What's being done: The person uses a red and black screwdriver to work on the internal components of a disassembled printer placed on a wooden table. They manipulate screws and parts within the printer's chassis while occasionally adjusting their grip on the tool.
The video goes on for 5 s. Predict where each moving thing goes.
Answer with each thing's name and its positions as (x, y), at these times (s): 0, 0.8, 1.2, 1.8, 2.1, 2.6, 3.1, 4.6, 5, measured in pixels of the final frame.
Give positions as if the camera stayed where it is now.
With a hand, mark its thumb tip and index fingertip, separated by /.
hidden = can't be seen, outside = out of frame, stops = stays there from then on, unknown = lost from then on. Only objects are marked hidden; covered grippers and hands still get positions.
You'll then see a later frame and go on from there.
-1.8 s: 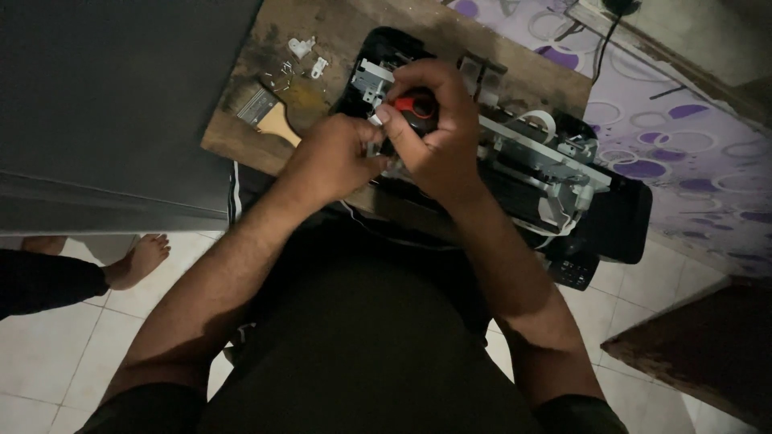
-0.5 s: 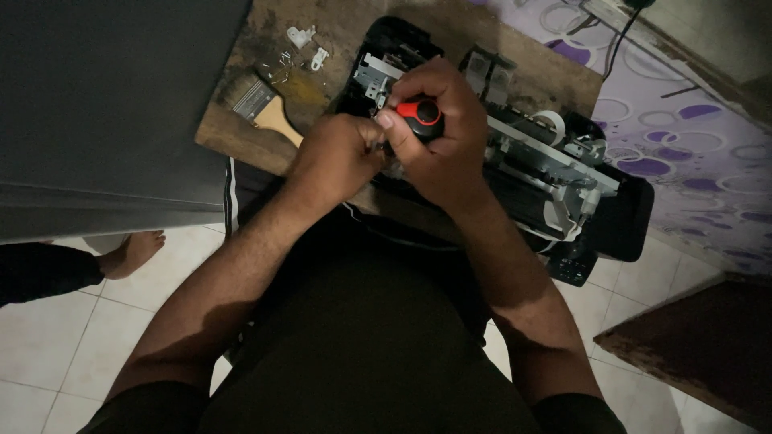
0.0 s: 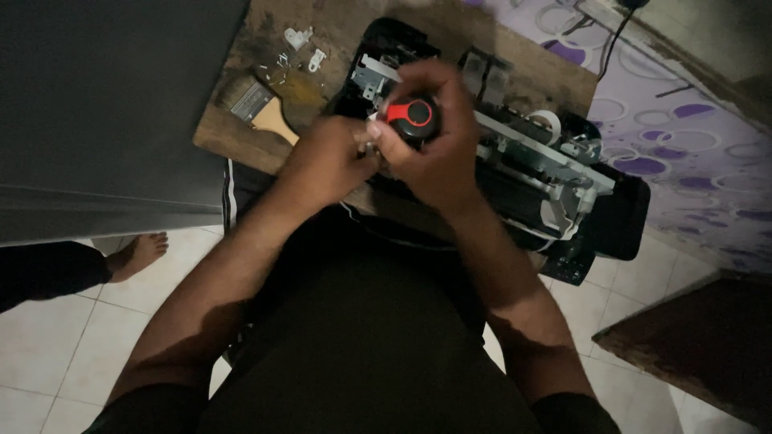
red and black screwdriver: (411, 118) (418, 113) (411, 111) (409, 132) (417, 127) (415, 133) (416, 125) (411, 148) (417, 133)
left hand: (377, 160)/(384, 156) (226, 129)/(253, 129) (270, 122)/(291, 119) (376, 163)/(385, 153) (402, 176)/(383, 163) (396, 169)/(406, 121) (412, 167)/(401, 148) (410, 178)/(406, 110) (405, 159)/(391, 126)
right hand: (375, 127)/(402, 91) (387, 132)/(414, 88) (411, 117)/(403, 98) (408, 139)/(389, 127) (383, 127)/(385, 133) (403, 145)/(407, 117) (386, 147)/(429, 103) (398, 166)/(404, 131) (389, 164)/(417, 104)

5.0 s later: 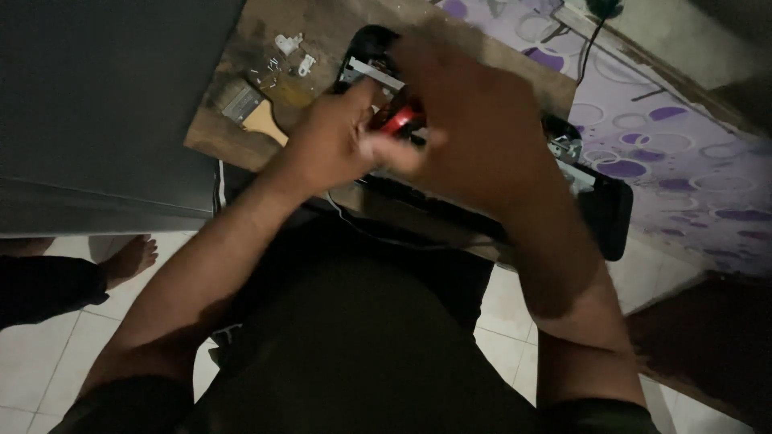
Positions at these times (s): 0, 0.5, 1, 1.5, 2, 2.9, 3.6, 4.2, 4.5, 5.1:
red and black screwdriver: (399, 119) (386, 134) (375, 146) (385, 135) (400, 104) (393, 113) (405, 112) (390, 123) (409, 118) (399, 112)
left hand: (391, 152)/(376, 119) (379, 162)/(388, 144) (385, 176)/(386, 149) (397, 173)/(386, 118) (409, 167)/(378, 123) (379, 150)/(362, 140) (387, 178)/(384, 134) (371, 163)/(366, 147) (386, 182)/(372, 145) (376, 166)/(366, 151)
right hand: (373, 148)/(400, 93) (410, 137)/(369, 130) (380, 145)/(376, 123) (366, 148)/(394, 121) (364, 144)/(405, 89) (381, 148)/(359, 73) (375, 112)/(374, 69) (365, 130)/(350, 94) (381, 114)/(385, 100) (365, 121)/(376, 72)

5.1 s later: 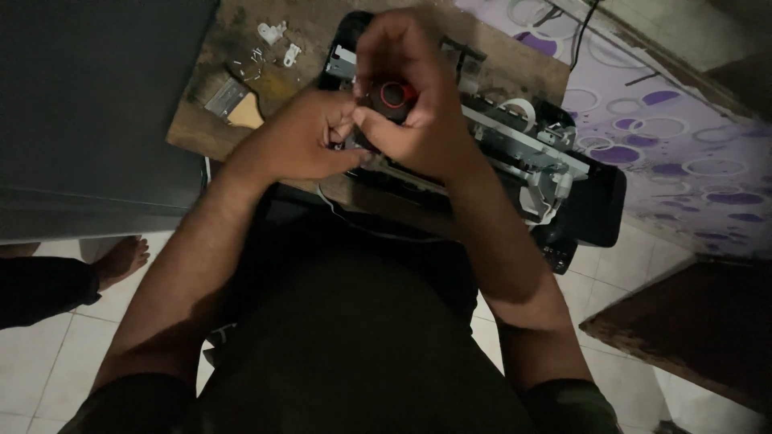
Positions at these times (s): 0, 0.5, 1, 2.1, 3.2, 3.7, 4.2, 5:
red and black screwdriver: (391, 101) (395, 106) (387, 105) (388, 95) (385, 121) (412, 100) (424, 99) (397, 92)
left hand: (369, 158)/(358, 143) (374, 155)/(367, 128) (355, 148)/(354, 142) (370, 151)/(363, 145) (354, 147)/(341, 156) (359, 166)/(345, 156) (372, 165)/(348, 169) (367, 153)/(354, 162)
right hand: (355, 112)/(364, 59) (351, 119)/(360, 52) (353, 116)/(359, 40) (357, 110)/(358, 34) (343, 139)/(357, 45) (371, 82)/(405, 57) (378, 75)/(417, 45) (356, 71)/(374, 65)

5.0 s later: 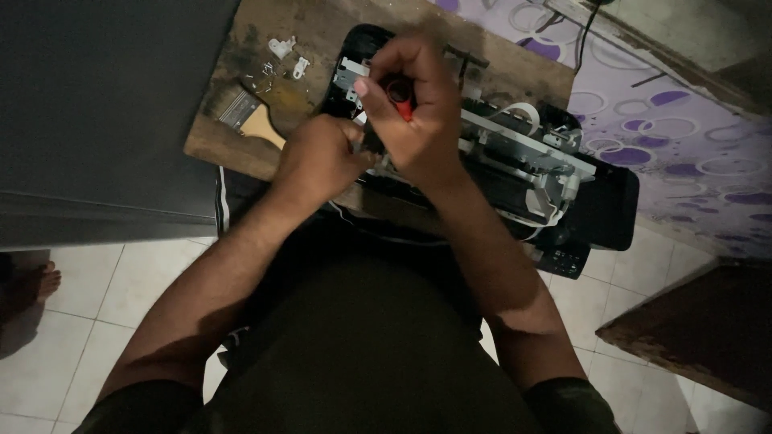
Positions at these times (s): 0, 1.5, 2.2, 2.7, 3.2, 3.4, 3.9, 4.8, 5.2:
red and black screwdriver: (397, 99) (405, 97) (401, 100) (391, 111) (391, 124) (391, 116) (388, 110) (395, 103) (398, 82)
left hand: (372, 159)/(360, 168) (374, 151)/(368, 161) (376, 157)/(364, 160) (365, 155)/(353, 159) (358, 159)/(347, 162) (360, 154)/(355, 159) (360, 158)/(348, 164) (371, 156)/(337, 159) (379, 145)/(346, 153)
right hand: (357, 81)/(374, 74) (371, 77)/(385, 74) (364, 101)/(377, 71) (368, 123)/(361, 77) (363, 135)/(351, 82) (350, 132)/(357, 73) (349, 134)/(363, 74) (381, 101)/(368, 75) (396, 64)/(390, 34)

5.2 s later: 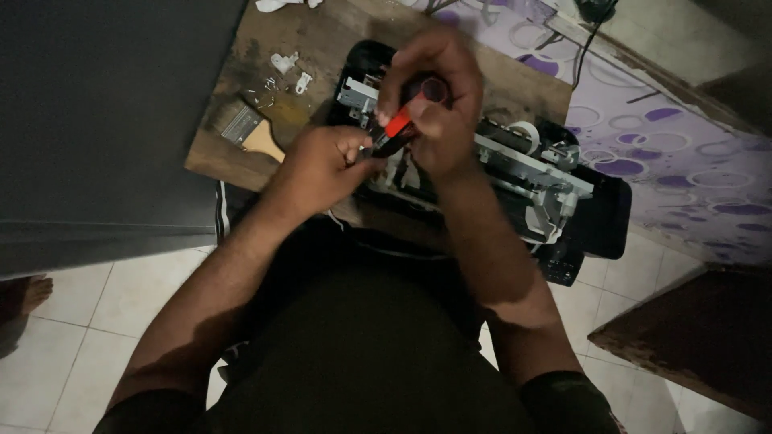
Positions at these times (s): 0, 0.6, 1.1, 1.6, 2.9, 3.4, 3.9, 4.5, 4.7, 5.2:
red and black screwdriver: (408, 113) (417, 39) (435, 76) (425, 94) (397, 122) (402, 121) (401, 128) (406, 126) (410, 125) (430, 111)
left hand: (383, 165)/(351, 173) (375, 140)/(380, 119) (369, 166)/(367, 173) (376, 174)/(370, 171) (309, 153)/(322, 145) (317, 157)/(327, 152) (321, 158)/(331, 153) (327, 153)/(334, 149) (330, 153)/(338, 150) (350, 183)/(352, 141)
right hand: (407, 98)/(400, 68) outside (486, 35)/outside (394, 115)/(385, 96) (350, 149)/(365, 129) (353, 142)/(372, 123) (358, 145)/(371, 127) (360, 148)/(374, 127) (361, 145)/(375, 125) (376, 132)/(388, 116)

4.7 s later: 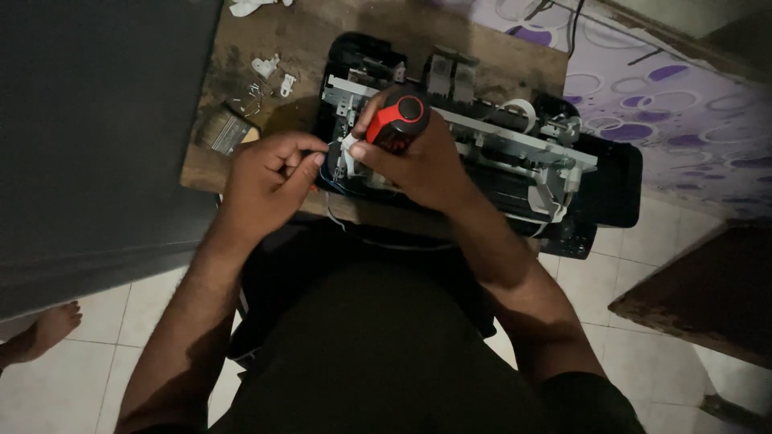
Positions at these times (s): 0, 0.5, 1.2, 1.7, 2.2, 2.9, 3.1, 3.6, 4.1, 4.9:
red and black screwdriver: (396, 121) (413, 105) (444, 91) (463, 87) (601, 128) (541, 67) (456, 97) (419, 139) hidden hidden
white flat ribbon cable: (347, 148) (347, 148) (347, 148) (347, 148) (347, 148) (347, 148) (369, 123) (365, 115) (380, 110) (377, 113)
left hand: (321, 157)/(328, 152) (345, 184)/(342, 141) (382, 174)/(375, 130) (351, 150)/(350, 146) (258, 82)/(250, 86) (340, 120)/(338, 115) (368, 135)/(345, 113) (351, 116)/(345, 105) (375, 129)/(363, 112) (354, 108)/(344, 121)
right hand: (349, 146)/(360, 124) (360, 133)/(370, 116) (373, 123)/(389, 93) (392, 112)/(410, 82) (554, 125)/(570, 109) (507, 95)/outside (438, 120)/(430, 77) (412, 154)/(382, 101) (405, 123)/(392, 104) (388, 107)/(385, 103)

